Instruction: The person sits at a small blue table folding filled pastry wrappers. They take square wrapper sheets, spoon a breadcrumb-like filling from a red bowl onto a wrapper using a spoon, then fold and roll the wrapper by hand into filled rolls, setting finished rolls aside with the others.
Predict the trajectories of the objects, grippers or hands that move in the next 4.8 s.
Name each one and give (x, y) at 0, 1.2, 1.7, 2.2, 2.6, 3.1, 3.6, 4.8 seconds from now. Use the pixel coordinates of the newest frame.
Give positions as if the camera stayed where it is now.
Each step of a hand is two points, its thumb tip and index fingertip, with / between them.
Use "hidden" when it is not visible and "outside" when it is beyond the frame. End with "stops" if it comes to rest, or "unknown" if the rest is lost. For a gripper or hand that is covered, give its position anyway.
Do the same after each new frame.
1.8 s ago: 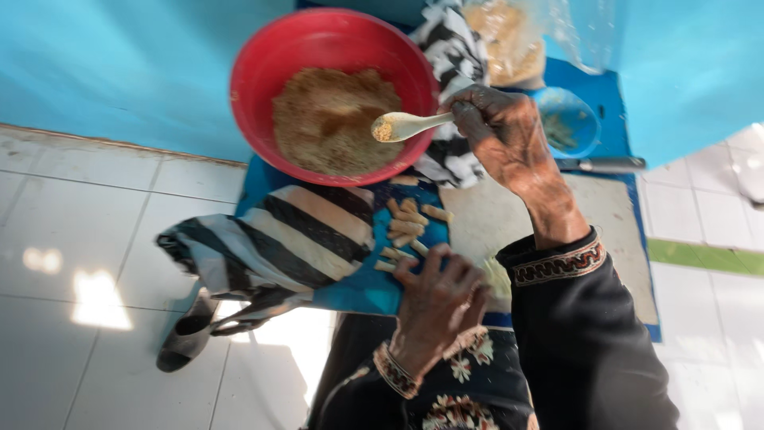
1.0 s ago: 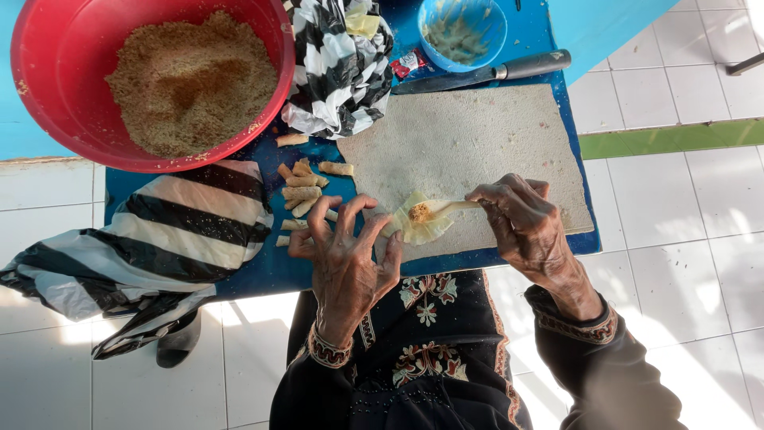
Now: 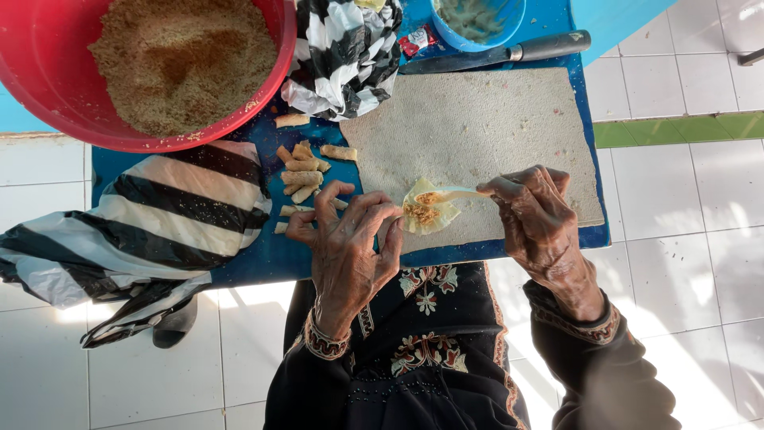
small white plastic spoon: (451, 193) (444, 200) (440, 218) (441, 218) (448, 219) (434, 174) (245, 96) (245, 96)
left hand: (401, 221)/(396, 214) (396, 224)/(392, 201) (398, 237)/(390, 196) (396, 235)/(387, 195) (394, 232)/(391, 198) (395, 226)/(390, 196) (395, 225)/(390, 210) (403, 220)/(405, 208)
right hand: (499, 198)/(486, 192) (494, 204)/(487, 197) (489, 219)/(483, 215) (487, 224)/(482, 218) (497, 222)/(493, 217) (502, 173)/(490, 163) (350, 146)/(312, 110) (436, 228)/(432, 213)

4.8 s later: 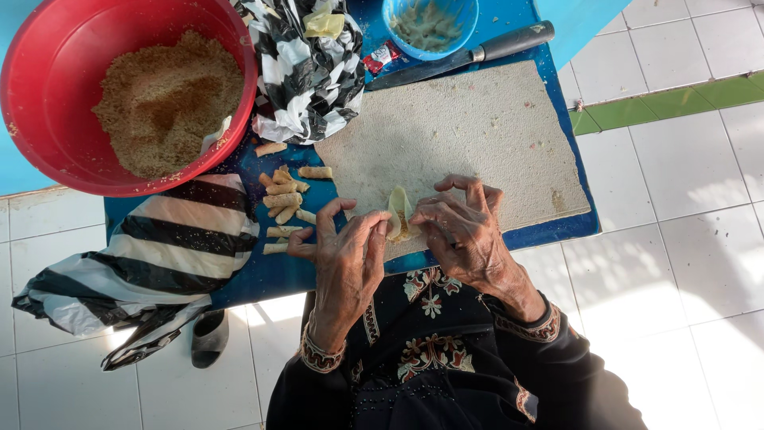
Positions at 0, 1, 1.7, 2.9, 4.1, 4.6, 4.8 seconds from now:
pastry wrapper with filling: (400, 216) (398, 210) (399, 205) (396, 205) (396, 200) (398, 203) (397, 197)
right hand: (424, 232)/(416, 217) (408, 252)/(405, 219) (412, 234)/(404, 214) (410, 229)/(403, 209) (404, 228)/(405, 204) (405, 219)/(404, 199) (410, 217)/(401, 193)

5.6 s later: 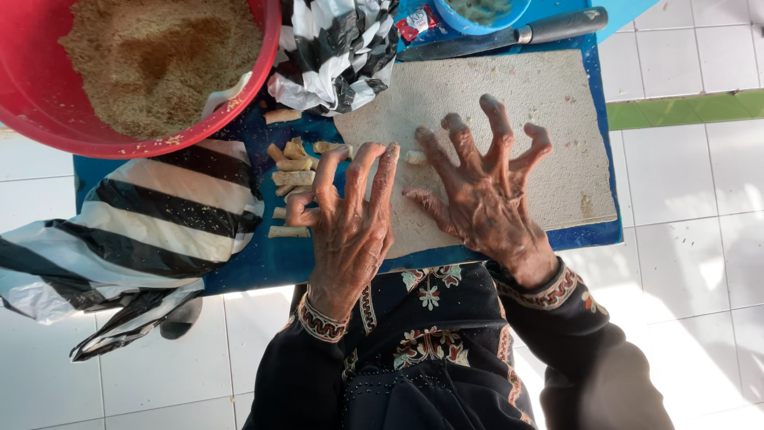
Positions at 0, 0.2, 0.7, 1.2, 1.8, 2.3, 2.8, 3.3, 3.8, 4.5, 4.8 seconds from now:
pastry wrapper with filling: (417, 156) (423, 149) (351, 160) hidden hidden hidden hidden hidden hidden hidden hidden
bunch of small pastry rolls: (294, 172) (294, 172) (294, 172) (287, 176) (301, 218) (313, 203) (391, 185) (437, 337) (555, 249) hidden hidden
left hand: (370, 193)/(391, 150) (380, 185)/(388, 144) (295, 228)/(267, 191) (223, 272)/(219, 207) (239, 265)/(232, 213) (240, 256)/(232, 217) (385, 260)/(358, 234) (449, 339)/(438, 324) (480, 333)/(487, 303) (398, 319)/(399, 299) (376, 295)/(369, 274)
right hand: (406, 193)/(422, 137) (427, 177)/(431, 117) (361, 179)/(352, 164) (279, 224)/(243, 117) (289, 254)/(272, 212) (287, 203)/(302, 194) (389, 138)/(384, 147) (433, 303)/(420, 306) (560, 229)/(554, 226) (607, 176)/(588, 169) (629, 222)/(606, 233)

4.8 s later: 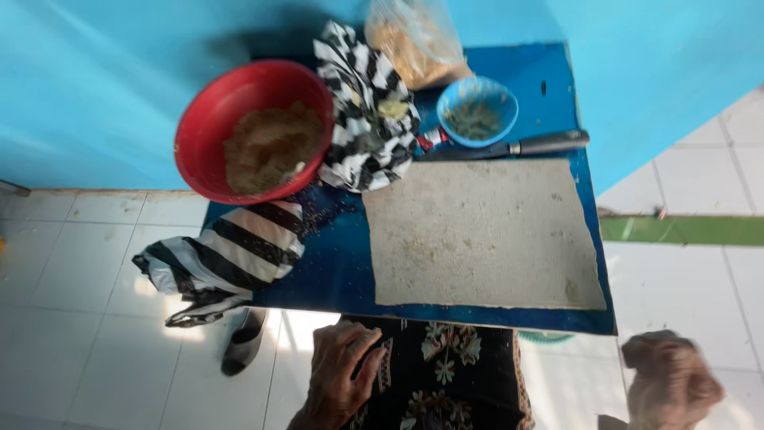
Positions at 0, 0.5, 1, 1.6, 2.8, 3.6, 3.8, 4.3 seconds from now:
black-and-white striped bag of wrappers: (365, 116) (367, 109) (360, 130) (351, 134) (353, 129) (365, 103) (367, 116) (367, 116)
stack of pastry wrappers: hidden hidden hidden hidden hidden (401, 185) (413, 230) (382, 274)
left hand: (382, 352)/(375, 328) (399, 197)/(365, 155) (376, 202)/(318, 167) (364, 205)/(298, 178) (360, 200)/(291, 176) (363, 200)/(342, 173) (367, 220)/(386, 195) (370, 270)/(386, 261)
right hand: (667, 335)/(642, 345) (411, 144)/(402, 138) (383, 121)/(373, 109) (350, 130)/(348, 106) (346, 89)/(359, 85) (407, 176)/(404, 161) (419, 224)/(412, 204) (380, 269)/(382, 231)

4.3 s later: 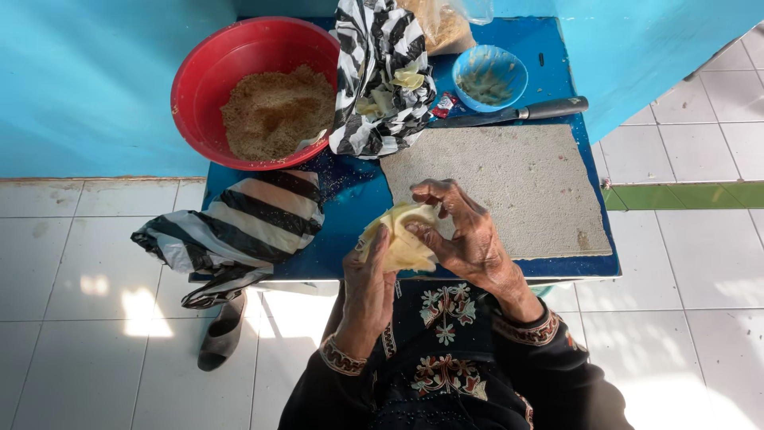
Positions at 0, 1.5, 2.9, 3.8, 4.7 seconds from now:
stack of pastry wrappers: (400, 239) (356, 259) (361, 220) stops
single pastry wrapper sheet: hidden hidden hidden (458, 260) (428, 225)
single pastry wrapper sheet: hidden (461, 326) (459, 254) (478, 257) (464, 258)
left hand: (386, 237)/(398, 228) (362, 272)/(350, 249) (450, 261)/(451, 243) (461, 265)/(458, 243) (454, 262)/(453, 247)
right hand: (409, 231)/(413, 191) (463, 317)/(458, 314) (479, 260)/(486, 246) (495, 262)/(485, 253) (482, 266)/(469, 252)

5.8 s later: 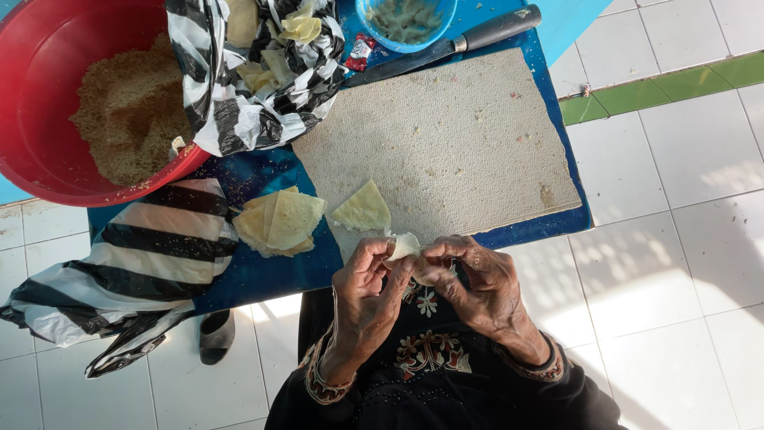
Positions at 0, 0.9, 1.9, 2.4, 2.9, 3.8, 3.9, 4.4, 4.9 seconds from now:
single pastry wrapper sheet: (406, 252) (405, 263) (406, 272) (412, 277) (419, 280) (421, 287) (422, 288) (422, 293) (419, 295)
left hand: (411, 264)/(403, 251) (402, 274)/(397, 262) (416, 292)/(396, 275) (428, 301)/(409, 273) (423, 295)/(422, 282) (430, 299)/(420, 288) (427, 300)/(423, 287) (426, 303)/(417, 292) (433, 305)/(428, 292)
right hand: (431, 272)/(431, 253) (433, 285)/(434, 267) (432, 286)/(437, 274) (440, 287)/(440, 281) (445, 290)/(444, 281) (442, 288)/(442, 278) (444, 288)/(442, 279) (441, 287)/(439, 283) (441, 294)/(441, 285)

